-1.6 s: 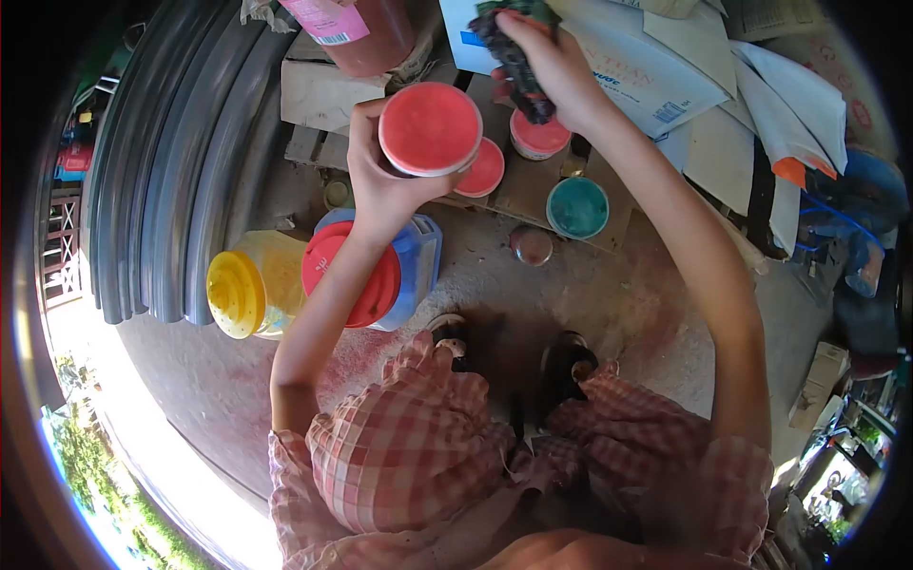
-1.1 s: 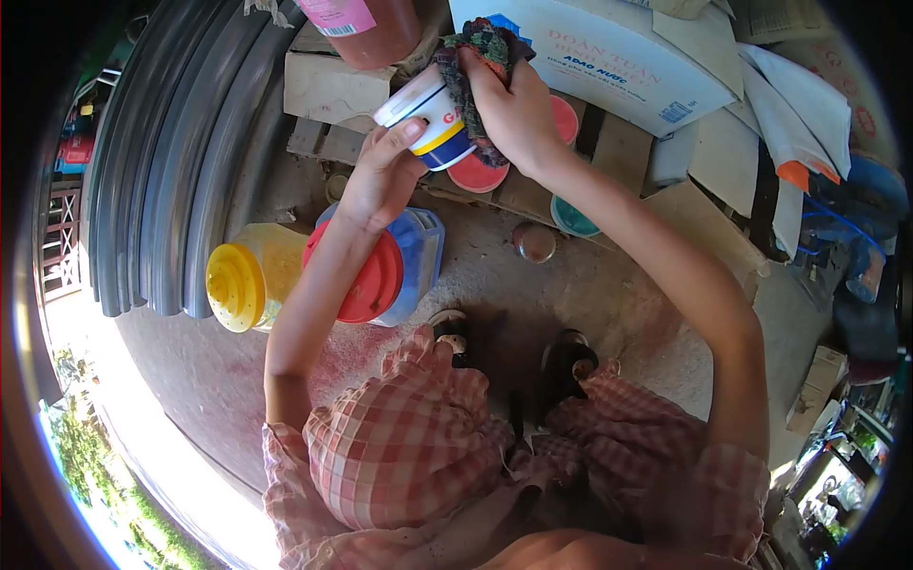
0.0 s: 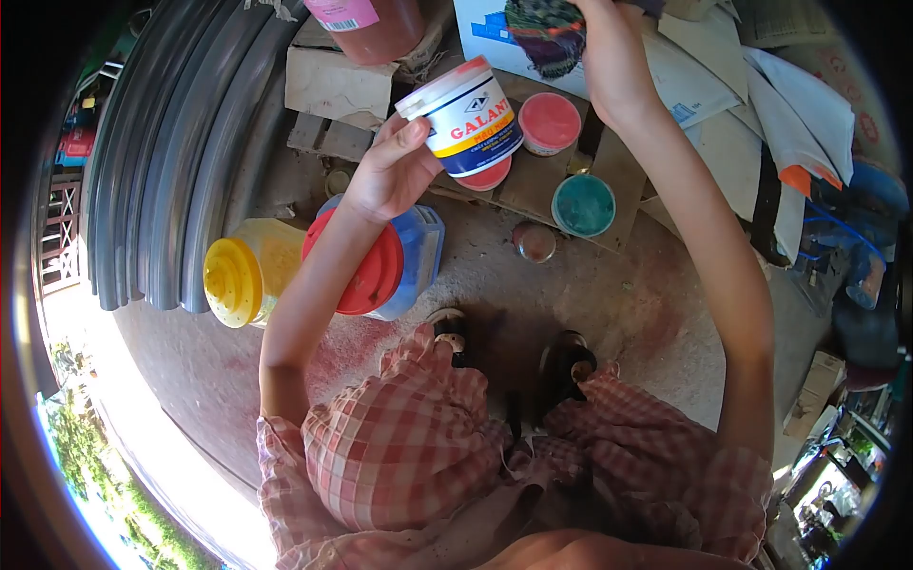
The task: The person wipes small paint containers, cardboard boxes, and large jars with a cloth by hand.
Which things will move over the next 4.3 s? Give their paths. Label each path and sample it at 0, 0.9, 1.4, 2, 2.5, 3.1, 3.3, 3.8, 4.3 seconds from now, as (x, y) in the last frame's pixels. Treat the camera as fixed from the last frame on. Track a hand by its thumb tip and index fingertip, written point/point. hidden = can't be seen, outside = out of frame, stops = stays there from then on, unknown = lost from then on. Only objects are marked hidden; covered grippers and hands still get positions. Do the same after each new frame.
small paint tub with red lid: (462, 118) (423, 119) (441, 93) (446, 114) (443, 111) (418, 104) (398, 100) (437, 92) (477, 87)
dark multicolored cloth: (548, 34) (454, 93) (462, 99) (483, 90) (485, 85) (457, 93) (436, 100) (427, 112) (774, 191)
left hand: (416, 118)/(451, 87) (430, 134)/(438, 76) (423, 125)/(454, 81) (437, 115)/(469, 96) (411, 103)/(452, 84) (395, 96)/(454, 76) (394, 97)/(427, 82) (357, 95)/(403, 75) (478, 104)/(451, 55)
right hand: outside/(536, 8) (422, 88)/(460, 10) (426, 128)/(482, 15) (454, 85)/(479, 26) (463, 35)/(476, 27) (444, 71)/(476, 35) (434, 98)/(449, 45) (427, 101)/(440, 49) (779, 180)/(799, 144)

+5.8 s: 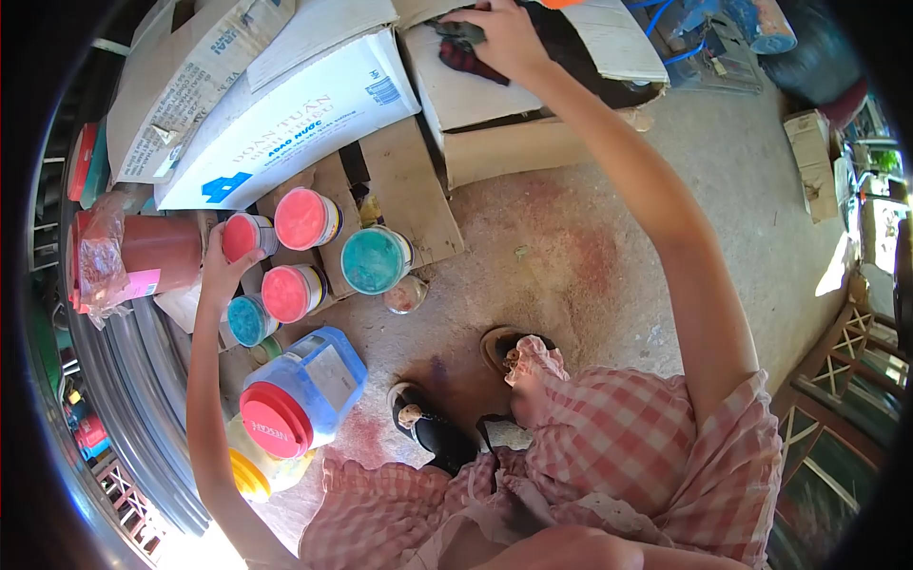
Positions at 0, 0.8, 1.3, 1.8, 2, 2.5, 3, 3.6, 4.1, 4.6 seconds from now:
dark multicolored cloth: (465, 47) (598, 33) (574, 49) outside (316, 37) (325, 5) (226, 136) (192, 149) (209, 127) (187, 79)
left hand: (258, 251)/(233, 223) (253, 253)/(232, 224) (258, 253)/(234, 222) (243, 235)/(208, 220) (242, 237)/(225, 233) (251, 248)/(230, 234) (249, 246)/(228, 226) (252, 252)/(226, 232) (227, 267)/(222, 272) (67, 158)/(95, 189)
right hand: (471, 36)/(454, 9) (609, 45)/(600, 15) (581, 78)/(562, 42) outside (356, 46)/(317, 32) outside (235, 117)/(200, 119) (189, 143)/(185, 128) (210, 117)/(212, 104) (172, 77)/(173, 70)

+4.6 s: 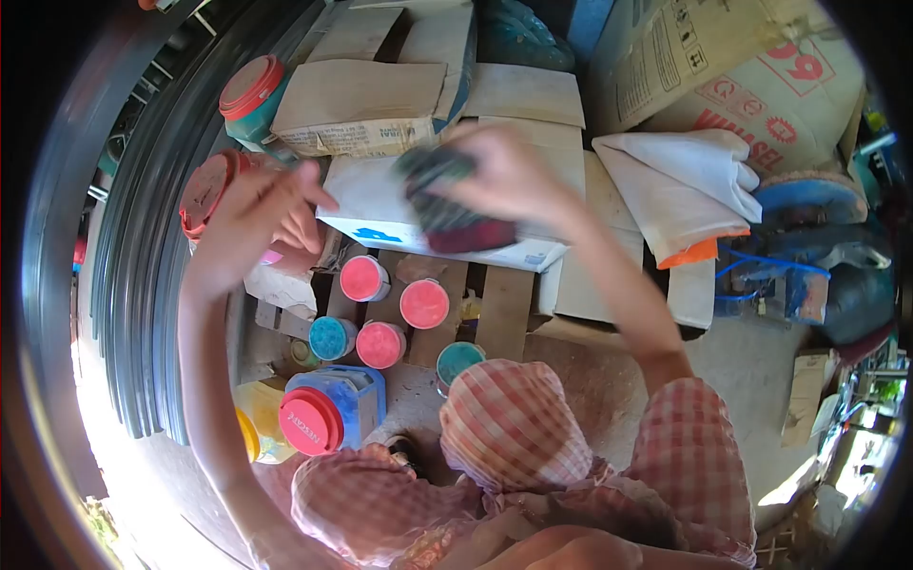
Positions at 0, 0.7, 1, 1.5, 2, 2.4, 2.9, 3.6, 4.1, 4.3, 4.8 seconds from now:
dark multicolored cloth: (448, 197) (520, 114) (537, 72) (544, 63) (555, 91) (507, 86) (502, 82) (539, 195) (561, 168) (560, 161) (450, 159)
worn brown cardboard box: (378, 85) (378, 85) (378, 85) (378, 85) (378, 85) (378, 85) (378, 85) (378, 85) (379, 87) (380, 87) (397, 77)
left hand: (316, 169)/(321, 212) (264, 193)/(305, 216) (218, 244)/(260, 263) (247, 385)/(284, 392) (274, 392)/(307, 399) (266, 373)/(309, 384) (257, 368)/(300, 377) (319, 225)/(321, 192) (276, 122)/(296, 124) (281, 112)/(299, 109) (283, 74)/(315, 100)
right hand: (439, 185)/(435, 167) (519, 115)/(520, 102) (535, 71)/(543, 68) (532, 51)/(547, 51) (543, 59)/(561, 60) (503, 96)/(495, 75) (496, 92)/(494, 71) (532, 217)/(522, 190) (562, 157)/(552, 131) (559, 141)/(553, 119) (452, 164)/(448, 143)

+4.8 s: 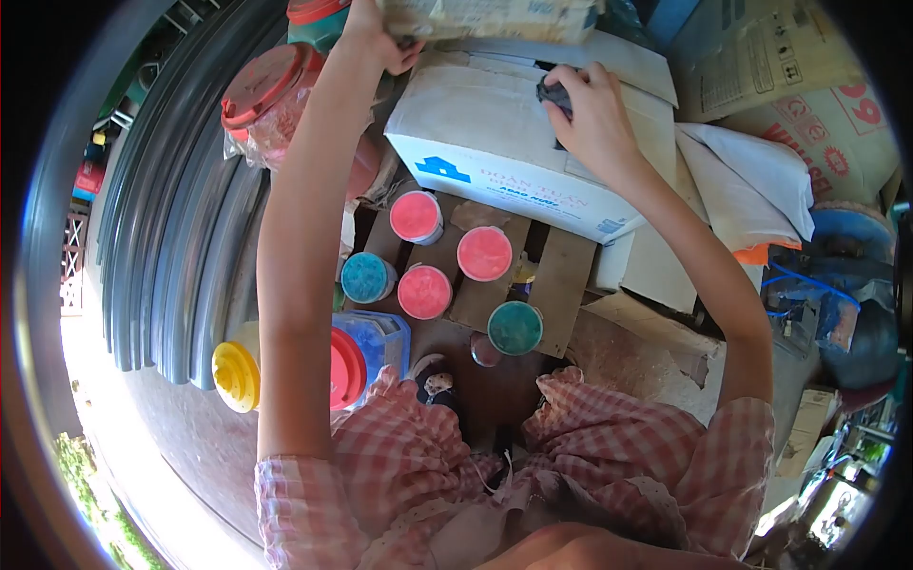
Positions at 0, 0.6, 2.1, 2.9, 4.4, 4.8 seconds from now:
dark multicolored cloth: (555, 97) (495, 104) (551, 117) hidden (572, 44) (682, 48)
left hand: outside/(405, 14) outside outside/(424, 10) unknown
right hand: (556, 103)/(557, 81) (496, 109)/(493, 89) (540, 116)/(544, 98) unknown

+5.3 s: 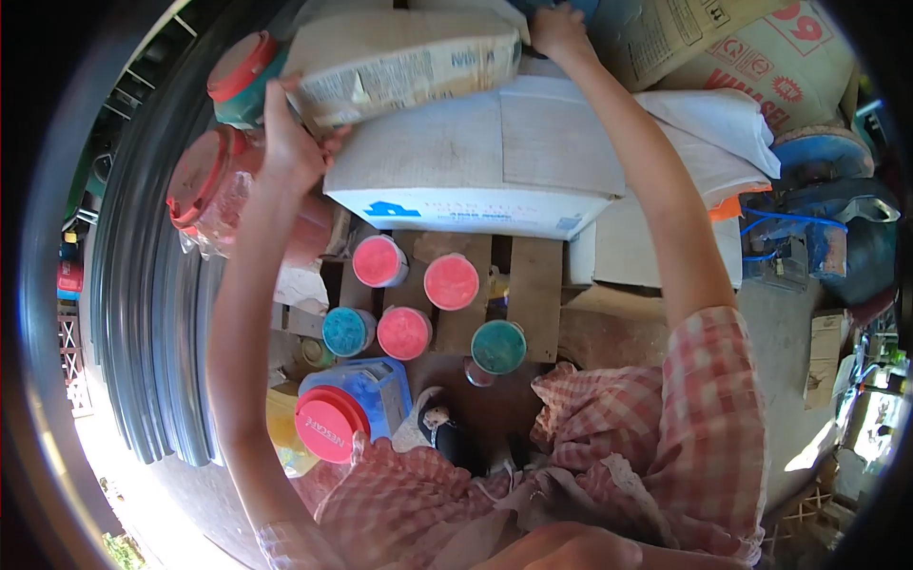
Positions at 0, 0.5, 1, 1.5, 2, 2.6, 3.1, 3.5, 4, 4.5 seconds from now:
dark multicolored cloth: (548, 14) (548, 11) (557, 28) (589, 94) (400, 188) (346, 149) (304, 120) (273, 100) (457, 41) (518, 21)
worn brown cardboard box: (404, 60) (430, 65) (421, 54) stops
left hand: (296, 77)/(342, 102) (337, 91)/(342, 98) (290, 308)/(314, 324) (252, 331)/(288, 347) (251, 338)/(301, 343) (226, 356)/(271, 361) (316, 270)/(326, 268) (288, 118)/(310, 113) (329, 91)/(321, 84) (328, 94)/(325, 84)
right hand: (530, 26)/(540, 14) (560, 20)/outside (553, 38)/(554, 22) (588, 103)/(580, 86) (416, 197)/(397, 187) (391, 201)/(371, 195) (476, 41)/(465, 28) (286, 92)/(298, 85) (436, 23)/(445, 20) (508, 10)/(509, 6)

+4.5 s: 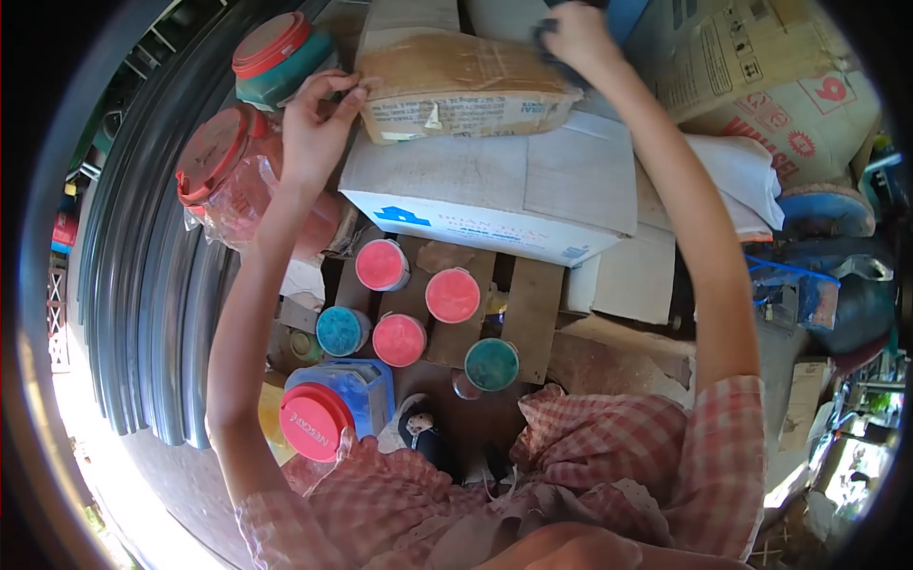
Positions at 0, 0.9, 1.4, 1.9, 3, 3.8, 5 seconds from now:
dark multicolored cloth: (556, 46) (487, 1) outside outside (345, 61) (304, 63) (191, 171)
left hand: (361, 91)/(358, 80) (384, 80)/(348, 82) (387, 87)/(355, 81) (389, 85)/(353, 78) (385, 90)/(309, 100) (381, 150)/(321, 130) (233, 191)/(194, 168)
right hand: (549, 34)/(550, 29) (489, 5)/outside outside outside (340, 60)/(330, 59) (275, 55)/(264, 55) (188, 182)/(172, 174)

